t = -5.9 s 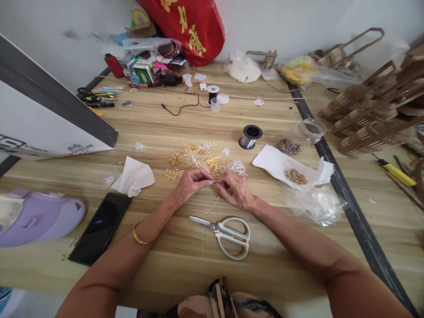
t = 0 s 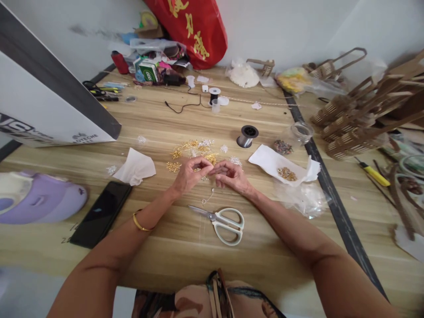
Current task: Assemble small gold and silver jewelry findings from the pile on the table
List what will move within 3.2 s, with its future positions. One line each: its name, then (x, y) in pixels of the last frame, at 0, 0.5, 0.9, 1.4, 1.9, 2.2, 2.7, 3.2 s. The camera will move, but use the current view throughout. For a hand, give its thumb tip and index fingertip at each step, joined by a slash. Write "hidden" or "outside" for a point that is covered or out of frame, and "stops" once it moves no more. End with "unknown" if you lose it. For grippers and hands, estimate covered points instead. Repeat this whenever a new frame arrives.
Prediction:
left hand: (215, 169)/(213, 170) (214, 171)/(213, 173) (212, 172)/(211, 174) (212, 171)/(210, 174) (212, 171)/(209, 174) (211, 171)/(210, 175) (211, 173)/(210, 175) (204, 160)/(204, 163)

